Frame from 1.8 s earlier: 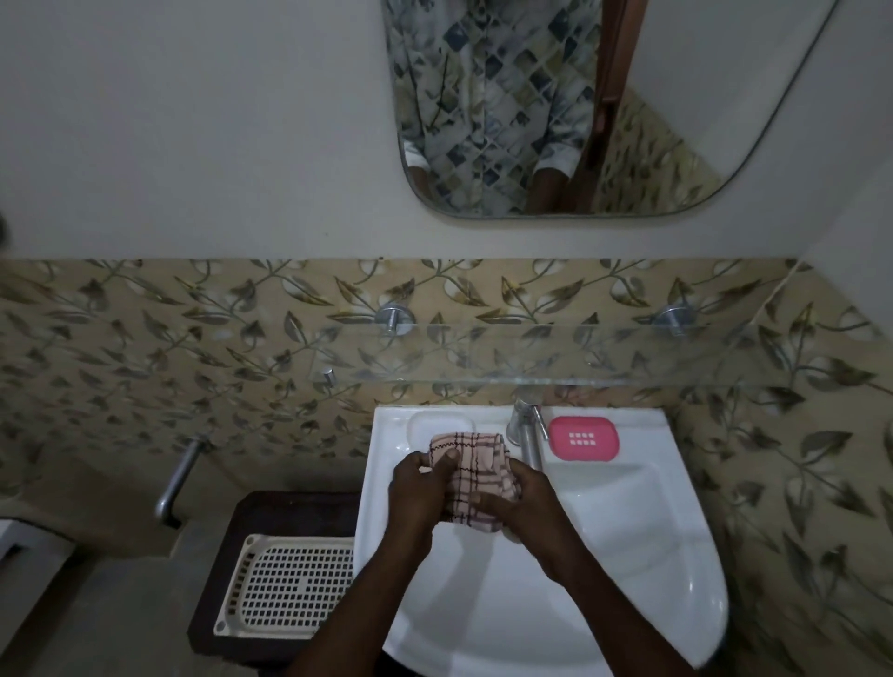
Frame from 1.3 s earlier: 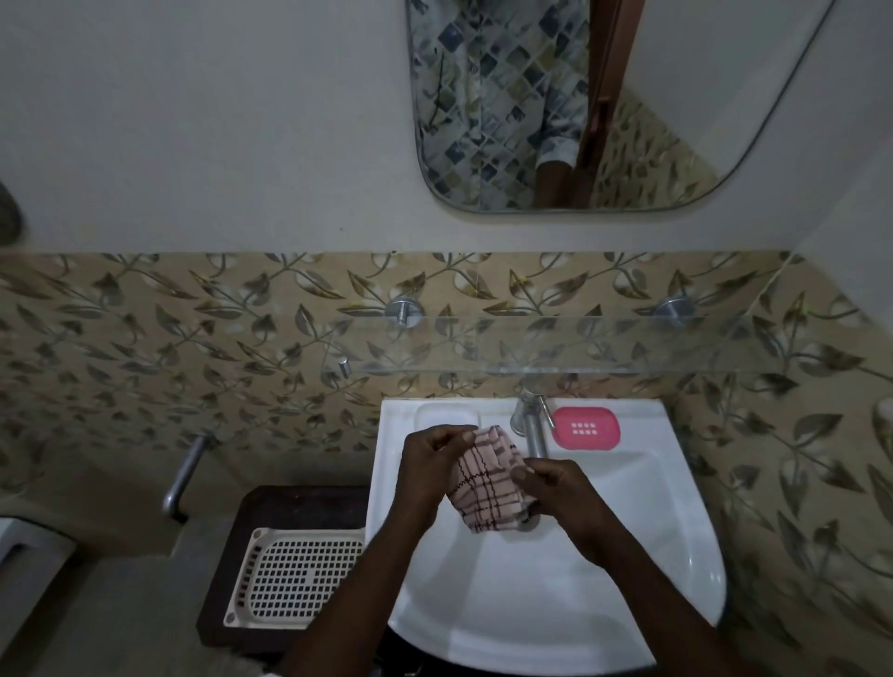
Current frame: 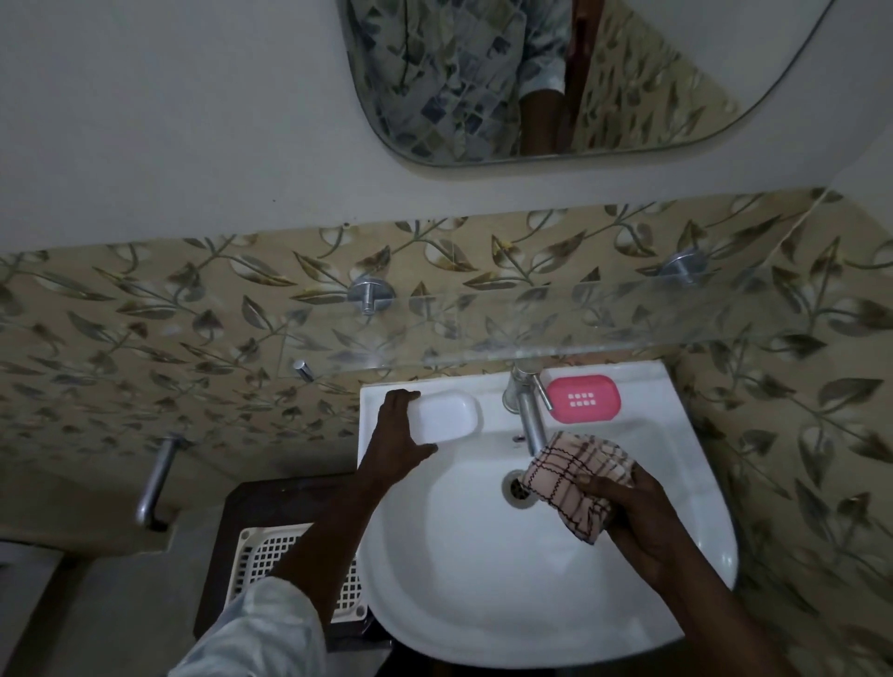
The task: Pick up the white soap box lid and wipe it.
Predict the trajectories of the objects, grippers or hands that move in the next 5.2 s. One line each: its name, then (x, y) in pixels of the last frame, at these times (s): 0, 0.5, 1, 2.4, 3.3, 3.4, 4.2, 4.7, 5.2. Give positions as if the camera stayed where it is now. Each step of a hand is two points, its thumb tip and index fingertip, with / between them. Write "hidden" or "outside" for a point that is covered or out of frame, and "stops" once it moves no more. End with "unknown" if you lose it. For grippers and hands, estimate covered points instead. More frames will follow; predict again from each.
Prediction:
pink plaid towel: (578, 482) (582, 468) (589, 462) (581, 456) (492, 474) (495, 476) (545, 458) (508, 483) (539, 444)
white soap box lid: (444, 417) (464, 452) (486, 461) (459, 445) (457, 476) (460, 470) (506, 430) (493, 431) (496, 427)
left hand: (436, 450)/(413, 396) (439, 487)/(458, 419) (461, 490)/(509, 418) (452, 437)/(456, 397) (478, 445)/(490, 453) (476, 433)/(493, 446) (499, 445)/(487, 384) (475, 393)/(520, 422) (513, 457)/(492, 395)
right hand: (582, 488)/(578, 454) (586, 474)/(580, 439) (593, 474)/(594, 433) (579, 462)/(581, 426) (536, 481)/(485, 466) (536, 490)/(486, 473) (495, 463)/(499, 423) (505, 501)/(490, 466) (506, 439)/(507, 422)

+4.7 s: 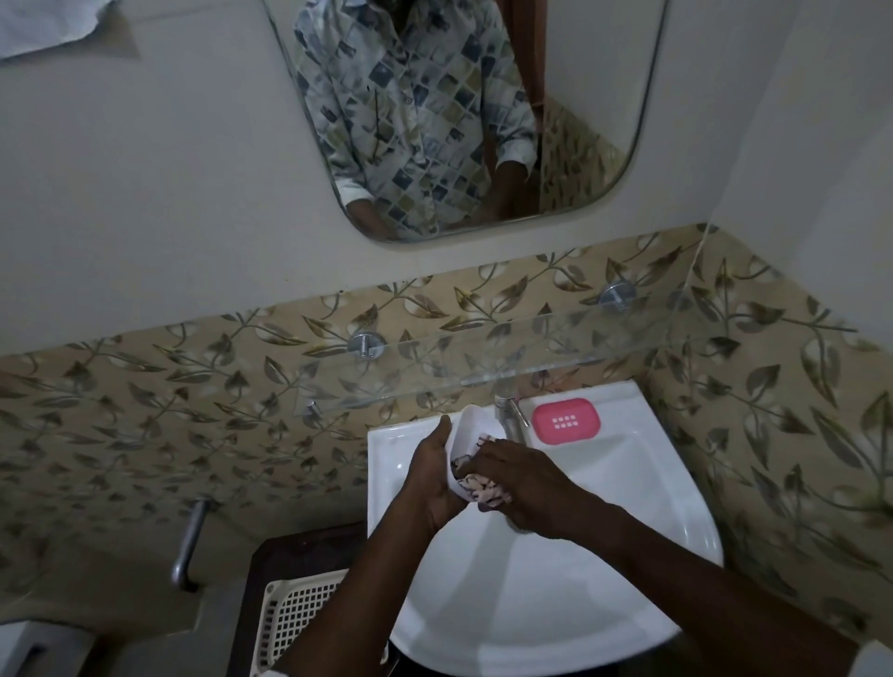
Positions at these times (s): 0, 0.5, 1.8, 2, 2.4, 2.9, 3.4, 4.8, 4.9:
pink plaid towel: (483, 482) (501, 444) (477, 461) (474, 457) (472, 451) (509, 422) (484, 464) (484, 483) (495, 481)
white soap box lid: (472, 444) (470, 437) (455, 463) (451, 461) (454, 460) (458, 463) (459, 477) (472, 464) (462, 455)
left hand: (453, 413)/(493, 435) (484, 459)/(466, 413) (441, 431)/(501, 442) (446, 431)/(495, 445) (472, 437)/(489, 438) (454, 435)/(483, 452) (476, 447)/(485, 454) (449, 434)/(477, 451) (440, 436)/(459, 429)
right hand: (482, 498)/(466, 469) (474, 442)/(475, 429) (480, 455)/(486, 432) (504, 506)/(475, 475) (508, 478)/(471, 454) (506, 422)/(499, 400) (508, 467)/(479, 452) (486, 494)/(468, 485) (485, 472)/(470, 460)

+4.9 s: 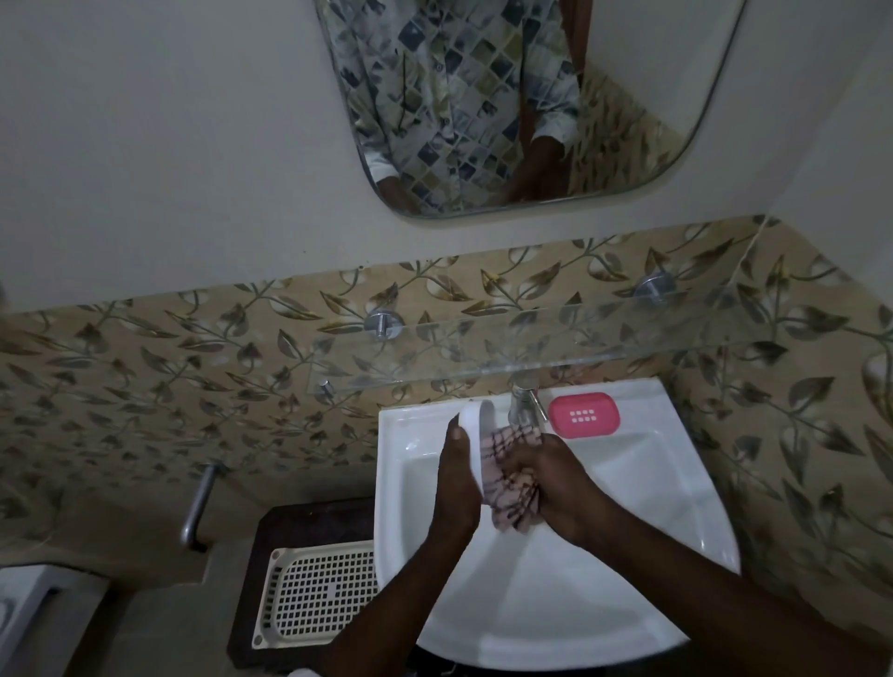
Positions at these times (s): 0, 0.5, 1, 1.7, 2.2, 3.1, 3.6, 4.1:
pink plaid towel: (512, 477) (516, 458) (512, 467) (506, 439) (498, 431) (480, 454) (510, 413) (503, 446)
white soap box lid: (477, 447) (492, 430) (482, 463) (472, 438) (461, 431) (458, 450) (487, 428) (469, 417)
left hand: (457, 425)/(476, 419) (449, 419)/(485, 426) (471, 427)/(498, 435) (465, 449)/(479, 441) (456, 434)/(469, 433) (457, 461)/(467, 469) (492, 440)/(471, 420) (458, 404)/(462, 410)
right hand: (502, 467)/(486, 453) (505, 476)/(483, 446) (508, 444)/(494, 437) (516, 452)/(480, 409) (493, 430)/(477, 404) (499, 447)/(471, 418) (514, 413)/(504, 387) (495, 429)/(498, 420)

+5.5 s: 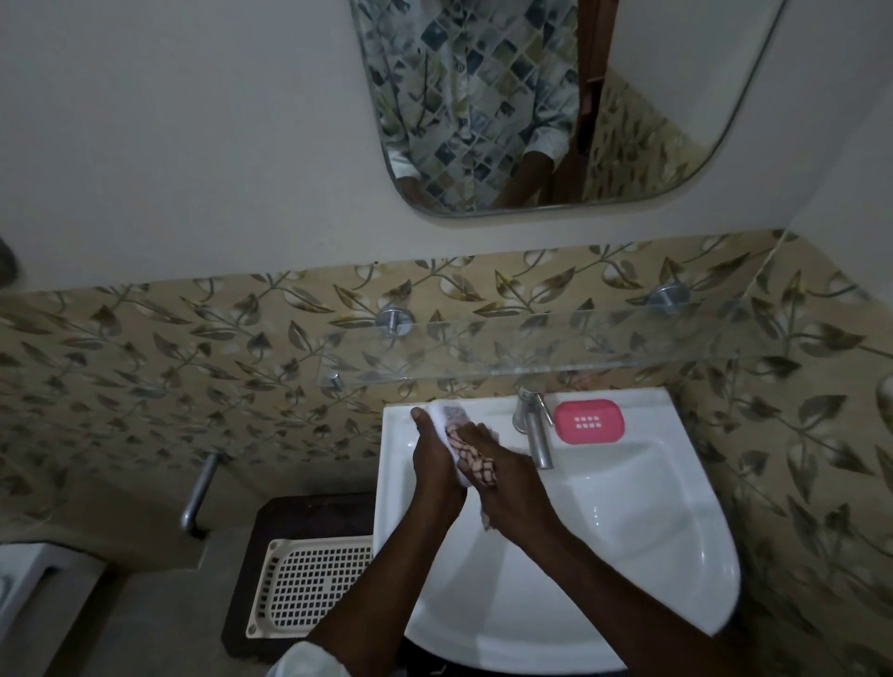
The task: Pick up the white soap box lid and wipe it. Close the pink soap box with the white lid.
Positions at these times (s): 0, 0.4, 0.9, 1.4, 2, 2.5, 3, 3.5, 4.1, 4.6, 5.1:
pink plaid towel: (474, 461) (523, 448) (530, 467) (512, 463) (469, 433) (468, 417) stops
white soap box lid: (449, 433) (465, 442) (474, 469) (454, 459) (410, 470) (433, 456) (487, 434) (479, 428) (508, 440) (501, 435) (497, 434)
pink soap box base: (589, 422) (589, 422) (589, 422) (589, 422) (589, 422) (589, 422) (589, 422) (590, 424) (539, 443) (520, 440) (518, 434)
left hand: (430, 416)/(464, 416) (424, 402)/(484, 411) (434, 415)/(498, 440) (422, 414)/(475, 432) (384, 442)/(422, 443) (409, 425)/(444, 428) (487, 423)/(487, 425) (474, 410)/(478, 417) (517, 424)/(516, 417) (507, 416)/(513, 411) (503, 417)/(511, 412)
right hand: (473, 459)/(460, 423) (515, 423)/(506, 417) (512, 431)/(501, 431) (510, 463)/(500, 447) (481, 428)/(470, 416) (454, 432)/(445, 449) (512, 428)/(511, 428) (595, 432)/(604, 442) (535, 433)/(539, 422) (517, 426)/(528, 404) (514, 421)/(508, 407)

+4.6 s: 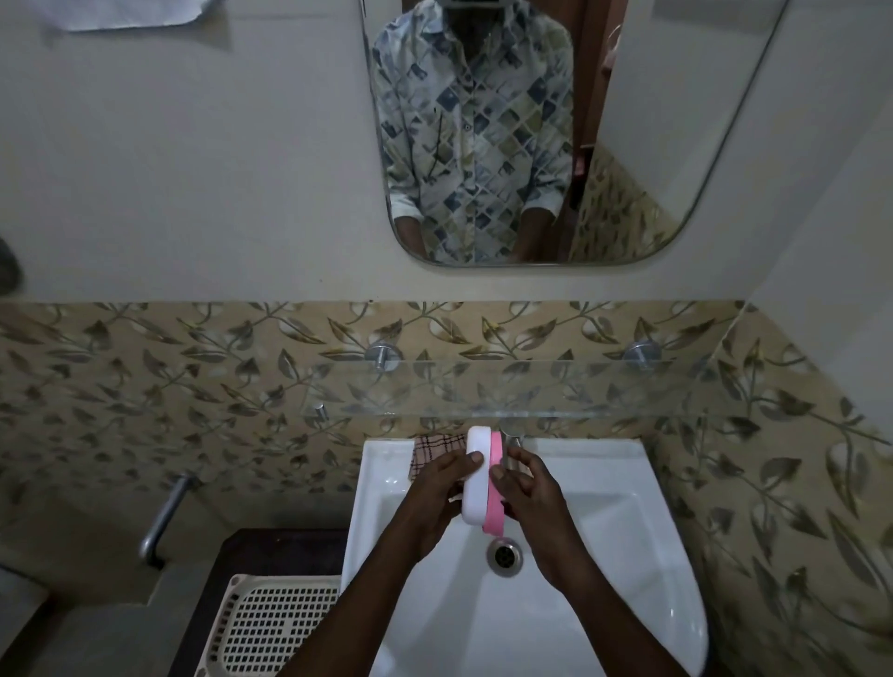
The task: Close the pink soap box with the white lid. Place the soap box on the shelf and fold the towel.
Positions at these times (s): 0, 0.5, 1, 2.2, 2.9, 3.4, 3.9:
white soap box lid: (477, 476) (473, 475) (470, 479) (510, 388) (517, 370) stops
pink soap box base: (495, 483) (493, 477) (488, 480) (508, 422) (516, 398) stops
left hand: (484, 458)/(490, 453) (479, 458)/(488, 454) (473, 458)/(481, 447) (476, 398)/(470, 378) (486, 368)/(482, 365) (383, 420)/(408, 431) (432, 466)/(417, 469)
right hand: (493, 468)/(505, 447) (490, 463)/(485, 449) (483, 468)/(476, 451) (543, 388)/(548, 381) (547, 365)/(556, 367) (535, 408)/(533, 412) (455, 511)/(456, 484)

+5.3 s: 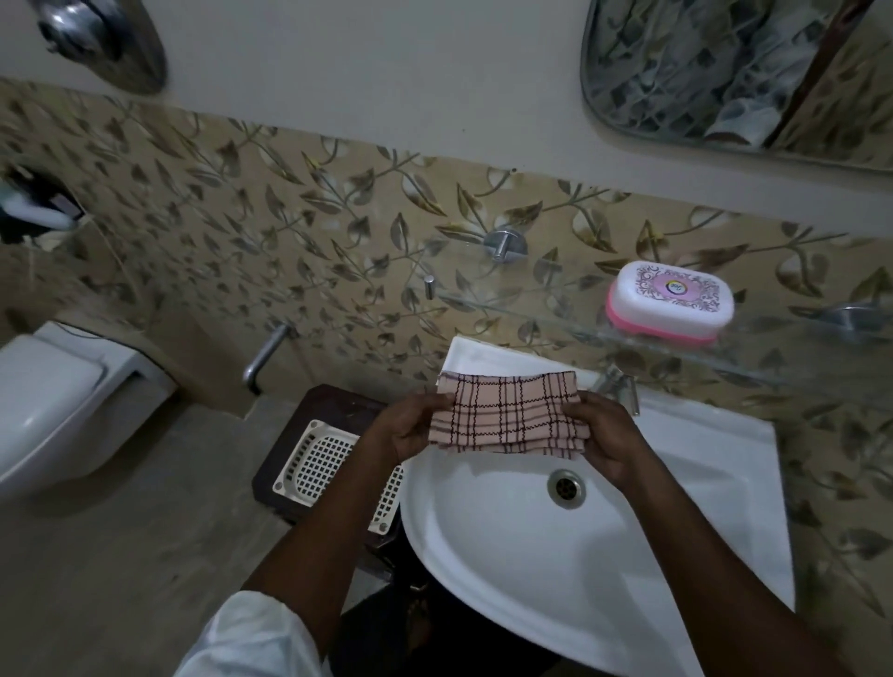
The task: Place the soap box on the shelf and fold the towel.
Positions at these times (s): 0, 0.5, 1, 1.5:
pink plaid towel: (508, 413) (464, 408) (323, 433) (338, 468)
left hand: (455, 406)/(469, 401) (407, 402)/(418, 399) (285, 426)/(287, 417) (309, 451)/(312, 439)
right hand: (563, 409)/(553, 399) (518, 408)/(515, 393) (375, 447)/(370, 426) (382, 482)/(394, 462)

